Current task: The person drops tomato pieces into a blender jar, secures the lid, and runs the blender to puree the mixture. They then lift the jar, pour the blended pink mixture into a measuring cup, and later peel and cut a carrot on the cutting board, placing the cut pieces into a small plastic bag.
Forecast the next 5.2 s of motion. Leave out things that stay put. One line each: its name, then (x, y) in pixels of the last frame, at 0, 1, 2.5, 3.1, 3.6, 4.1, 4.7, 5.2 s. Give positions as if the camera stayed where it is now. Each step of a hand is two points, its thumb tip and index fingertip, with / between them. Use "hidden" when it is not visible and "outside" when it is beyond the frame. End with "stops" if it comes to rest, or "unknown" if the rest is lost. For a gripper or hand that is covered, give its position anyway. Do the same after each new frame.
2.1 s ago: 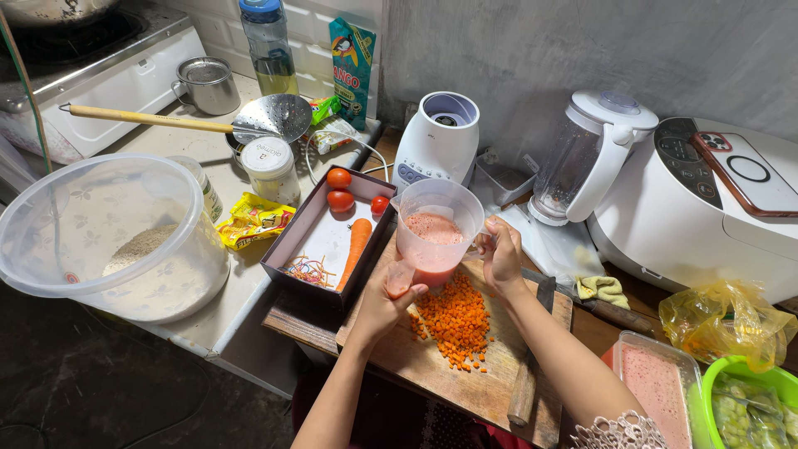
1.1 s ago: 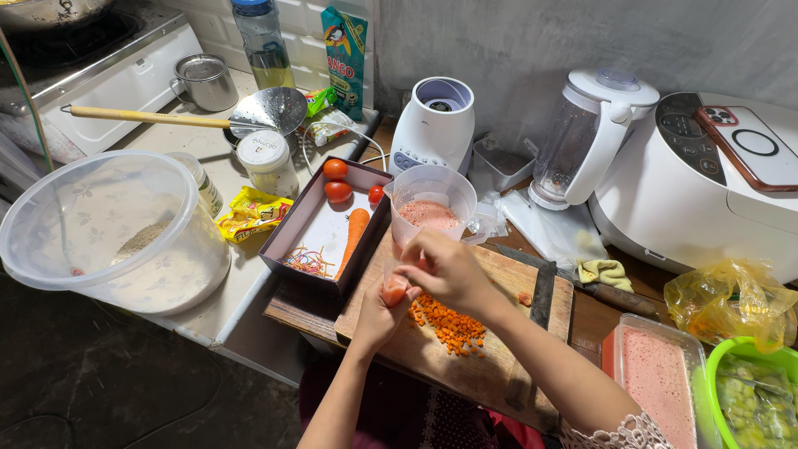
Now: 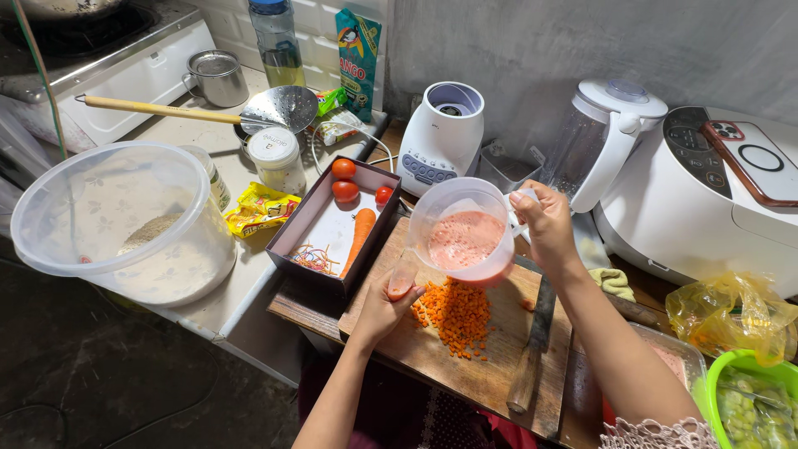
clear plastic measuring jug: (465, 234) (479, 236) (465, 231) (463, 232) (481, 237) (483, 237) (463, 233) (433, 221)
left hand: (423, 290)/(417, 284) (430, 287)/(425, 278) (424, 286)/(414, 286) (419, 290)/(410, 284) (430, 293)/(423, 282) (432, 295)/(423, 283) (424, 292)/(412, 291) (421, 298)/(407, 300)
right hand: (516, 197)/(520, 211) (511, 196)/(519, 209) (524, 192)/(525, 206) (510, 191)/(511, 203) (515, 196)/(521, 207) (515, 196)/(525, 207) (523, 192)/(523, 206) (490, 198)/(484, 205)

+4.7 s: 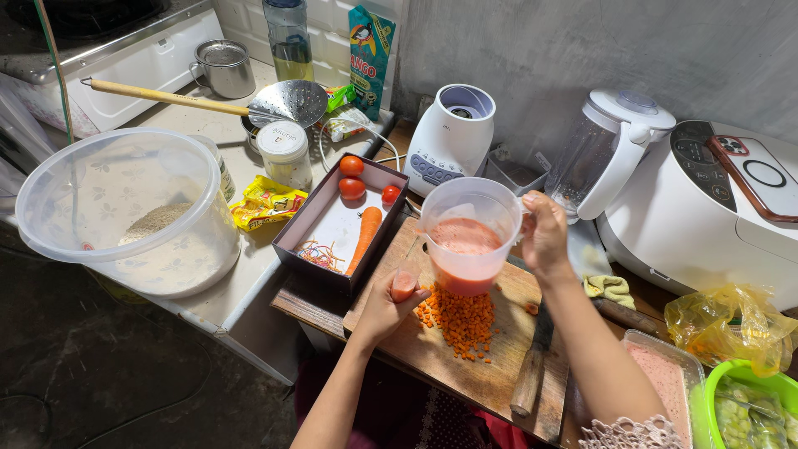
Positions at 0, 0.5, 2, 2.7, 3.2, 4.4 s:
clear plastic measuring jug: (469, 237) (437, 224) stops
small plastic bag of pink puree: (403, 287) (399, 291) (401, 320) (405, 320) (408, 315) (388, 303)
left hand: (427, 293)/(416, 292) (425, 300)/(411, 301) (392, 310)/(393, 293) (408, 309)/(421, 292) (410, 294)/(408, 306) (363, 273)/(361, 286)
right hand: (529, 199)/(529, 213) (495, 205)/(489, 211) (414, 305)/(413, 301) (415, 306)/(417, 297) (427, 294)/(431, 274) (393, 327)/(405, 304)

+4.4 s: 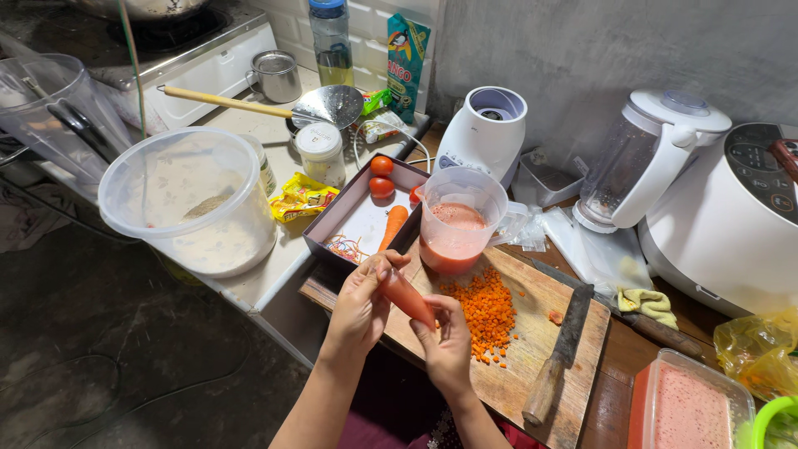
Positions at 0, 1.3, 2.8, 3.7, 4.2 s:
small plastic bag of pink puree: (408, 297) (306, 292) (403, 304) (394, 293) (399, 276)
thin rubber band: hidden hidden (407, 293) (386, 297) (400, 304)
left hand: (384, 266)/(381, 278) (276, 268)/(279, 283) (398, 305)/(403, 297) (383, 270)/(380, 274) (391, 289)/(389, 288)
right hand: (412, 321)/(425, 299) (369, 233)/(368, 227) (407, 294)/(405, 286) (392, 323)/(393, 322) (416, 321)/(420, 319)

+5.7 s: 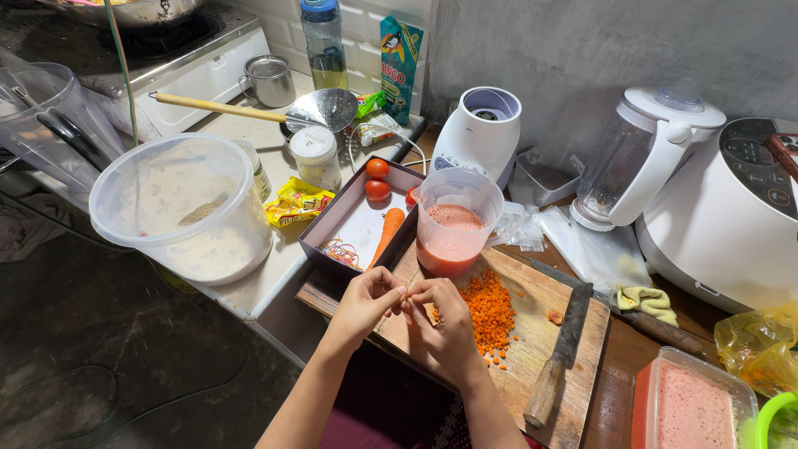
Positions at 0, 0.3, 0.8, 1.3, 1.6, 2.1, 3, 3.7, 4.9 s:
left hand: (404, 288)/(400, 292) (404, 290)/(401, 292) (408, 291)/(403, 295) (410, 295)/(402, 295) (407, 306)/(413, 291) (404, 305)/(402, 298) (399, 299)/(400, 294) (401, 298)/(388, 299) (418, 329)/(416, 333)
right hand: (409, 305)/(415, 299) (412, 306)/(401, 291) (419, 313)/(408, 303) (425, 297)/(423, 290) (424, 292)/(421, 287) (417, 281)/(423, 275) (410, 293)/(410, 289) (404, 296)/(397, 287) (420, 268)/(418, 267)

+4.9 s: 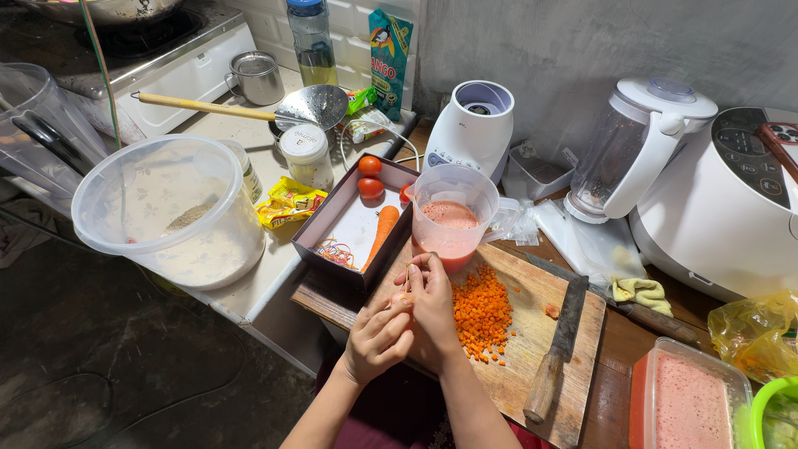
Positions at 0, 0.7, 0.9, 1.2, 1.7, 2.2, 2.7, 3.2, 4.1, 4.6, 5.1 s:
left hand: (410, 327)/(407, 331) (389, 288)/(383, 282) (398, 294)/(389, 285) (396, 291)/(396, 285) (393, 294)/(396, 286) (394, 297)/(399, 287) (398, 298)/(395, 297) (397, 294)/(395, 287) (402, 318)/(409, 307) (398, 289)/(391, 287) (403, 293)/(401, 288)
right hand: (410, 266)/(408, 265) (406, 295)/(407, 292) (417, 276)/(418, 274) (417, 279)/(416, 277) (414, 300)/(400, 283) (408, 293)/(405, 286) (409, 309)/(406, 302) (409, 295)/(402, 285) (419, 267)/(420, 269) (418, 284)/(422, 283) (415, 294)/(408, 280)

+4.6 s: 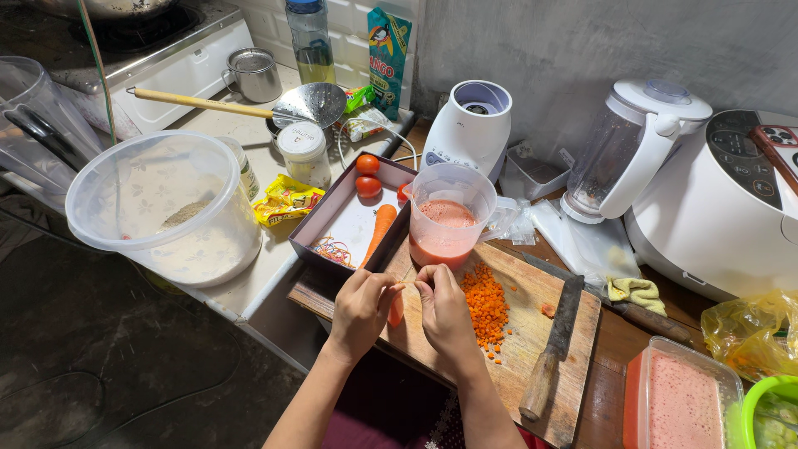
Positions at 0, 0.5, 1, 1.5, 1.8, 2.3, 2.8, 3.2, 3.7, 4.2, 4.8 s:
small plastic bag of pink puree: (395, 309) (399, 310) (401, 312) (400, 315) (400, 312) (402, 309) (404, 306) (405, 304) (402, 305) (392, 295) (461, 315)
thin rubber band: (407, 283) (406, 280) (409, 287) (408, 283) (407, 292) (402, 286) (406, 279) (408, 291) (404, 291) (390, 280) (452, 284)
left hand: (399, 286)/(392, 284) (404, 291)/(401, 286) (405, 294)/(403, 288) (403, 300)/(403, 291) (401, 299)/(400, 291) (407, 297)/(398, 299) (409, 296)/(401, 300) (396, 309)/(392, 314) (395, 310)/(388, 312) (402, 303)/(386, 281) (467, 327)/(457, 302)
right hand: (419, 282)/(422, 281) (416, 291)/(409, 277) (413, 297)/(408, 283) (413, 298)/(415, 290) (416, 307)/(415, 298) (414, 290)/(403, 278) (410, 283)/(405, 283) (436, 271)/(429, 274) (429, 276)/(424, 278) (404, 299)/(408, 275) (458, 337)/(467, 307)

